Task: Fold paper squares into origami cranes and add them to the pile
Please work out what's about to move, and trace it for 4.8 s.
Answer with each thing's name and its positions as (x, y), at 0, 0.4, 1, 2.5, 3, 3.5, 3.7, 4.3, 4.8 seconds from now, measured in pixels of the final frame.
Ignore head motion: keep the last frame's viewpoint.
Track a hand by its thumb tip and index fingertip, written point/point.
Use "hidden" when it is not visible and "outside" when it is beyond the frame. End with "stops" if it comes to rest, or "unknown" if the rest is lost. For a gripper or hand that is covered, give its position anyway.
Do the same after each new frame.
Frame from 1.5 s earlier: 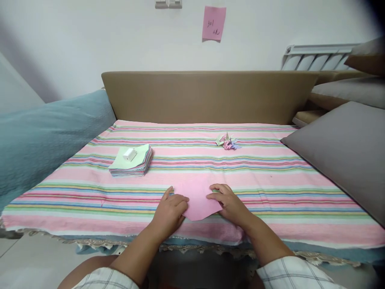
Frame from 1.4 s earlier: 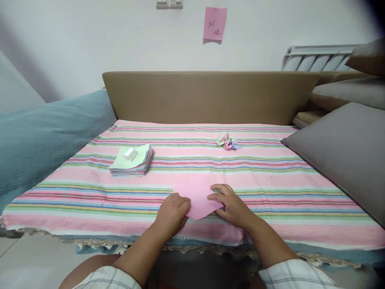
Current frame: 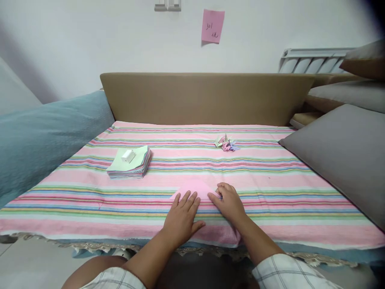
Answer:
pink paper square: (195, 190) (195, 190) (195, 191) (198, 197) (194, 197) (194, 195) (197, 198) (200, 202) (199, 201)
left hand: (205, 223)/(202, 199) (201, 224)/(198, 198) (176, 204)/(173, 195) (181, 191)/(180, 184) (187, 192)/(181, 180) (189, 202)/(189, 194) (191, 208)/(193, 200) (194, 211)/(198, 210) (196, 214)/(193, 199)
right hand: (210, 194)/(218, 199) (214, 196)/(215, 193) (217, 197)/(214, 191) (216, 189)/(213, 183) (200, 204)/(196, 195) (200, 203)/(196, 194) (202, 202)/(197, 194) (204, 202)/(201, 203) (199, 210)/(199, 205)

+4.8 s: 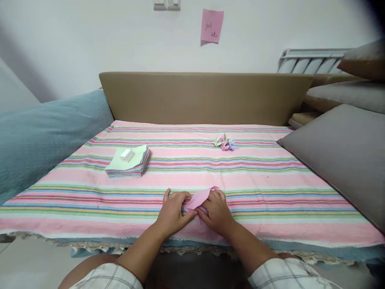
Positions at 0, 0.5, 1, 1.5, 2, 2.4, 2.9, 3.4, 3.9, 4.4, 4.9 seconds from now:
left hand: (195, 213)/(192, 198) (188, 212)/(197, 201) (197, 229)/(199, 204) (193, 207)/(198, 197) (201, 212)/(199, 193) (195, 201)/(196, 200) (190, 192)/(188, 192) (191, 192)/(188, 186) (192, 194)/(189, 194) (199, 210)/(200, 201) (202, 216)/(200, 200)
right hand: (197, 209)/(197, 204) (199, 208)/(199, 206) (222, 196)/(216, 188) (216, 189)/(212, 183) (213, 189)/(213, 180) (211, 189)/(211, 187) (209, 194)/(204, 183) (210, 197)/(200, 190) (205, 193)/(199, 191) (208, 198)/(202, 194) (206, 202)/(203, 196)

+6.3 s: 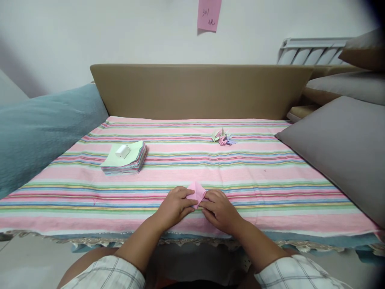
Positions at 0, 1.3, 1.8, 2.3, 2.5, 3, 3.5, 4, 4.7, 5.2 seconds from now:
left hand: (194, 208)/(199, 203) (193, 210)/(199, 209) (196, 215)/(200, 203) (198, 216)/(200, 195) (198, 217)/(200, 196) (197, 216)/(199, 197) (197, 216)/(199, 197) (194, 221)/(198, 198) (186, 197)/(191, 189) (179, 200)/(187, 193)
right hand: (204, 209)/(198, 207) (206, 203)/(198, 194) (202, 194)/(196, 188) (199, 189)/(194, 183) (200, 189)/(194, 182) (209, 195)/(200, 190) (211, 191)/(205, 192) (199, 192)/(192, 187) (190, 201)/(192, 184) (190, 203)/(193, 184)

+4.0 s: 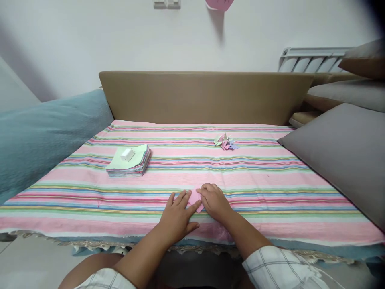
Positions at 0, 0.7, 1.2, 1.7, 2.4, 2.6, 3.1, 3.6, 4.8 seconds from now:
left hand: (197, 226)/(201, 202) (189, 201)/(194, 192) (182, 204)/(190, 197) (192, 199)/(198, 193) (197, 211)/(193, 209) (195, 214)/(199, 210) (202, 222)/(200, 208) (182, 200)/(188, 199) (187, 203)/(190, 202)
right hand: (202, 195)/(196, 191) (193, 205)/(196, 188) (193, 207)/(196, 187) (193, 212)/(196, 187) (194, 218)/(196, 187) (198, 224)/(196, 187) (202, 192)/(195, 185) (202, 196)/(199, 193) (199, 204)/(196, 196)

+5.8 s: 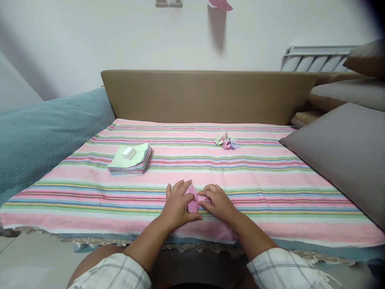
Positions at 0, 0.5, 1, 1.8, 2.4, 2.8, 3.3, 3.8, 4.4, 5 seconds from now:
left hand: (200, 220)/(195, 204) (197, 207)/(198, 205) (197, 211)/(194, 186) (199, 205)/(197, 196) (201, 204)/(199, 201) (197, 204)/(196, 205) (196, 207)/(192, 206) (190, 201)/(187, 204) (187, 202)/(182, 202) (179, 209)/(186, 208)
right hand: (200, 203)/(197, 194) (201, 202)/(197, 195) (202, 201)/(198, 194) (203, 202)/(201, 196) (207, 200)/(204, 199) (208, 198)/(206, 201) (203, 204)/(201, 201) (201, 200)/(204, 203) stops

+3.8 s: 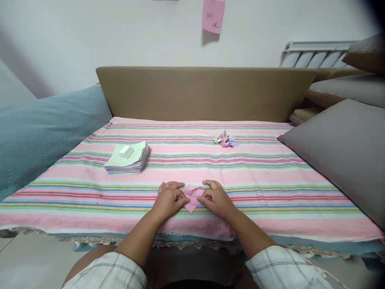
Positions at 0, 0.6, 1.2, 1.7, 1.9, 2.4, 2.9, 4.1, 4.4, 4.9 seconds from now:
left hand: (189, 199)/(185, 202) (185, 200)/(180, 200) (177, 208)/(184, 206) (197, 223)/(203, 207) (198, 224)/(203, 204) (198, 224)/(204, 205) (199, 224)/(206, 203) (203, 227)/(211, 210) stops
right hand: (199, 199)/(202, 201) (199, 200)/(204, 202) (199, 200)/(203, 202) (206, 198)/(205, 199) (207, 198)/(206, 198) (214, 199)/(211, 198) (220, 199)/(213, 197) (208, 190)/(209, 194) (206, 197)/(209, 191) (218, 192)/(212, 188)

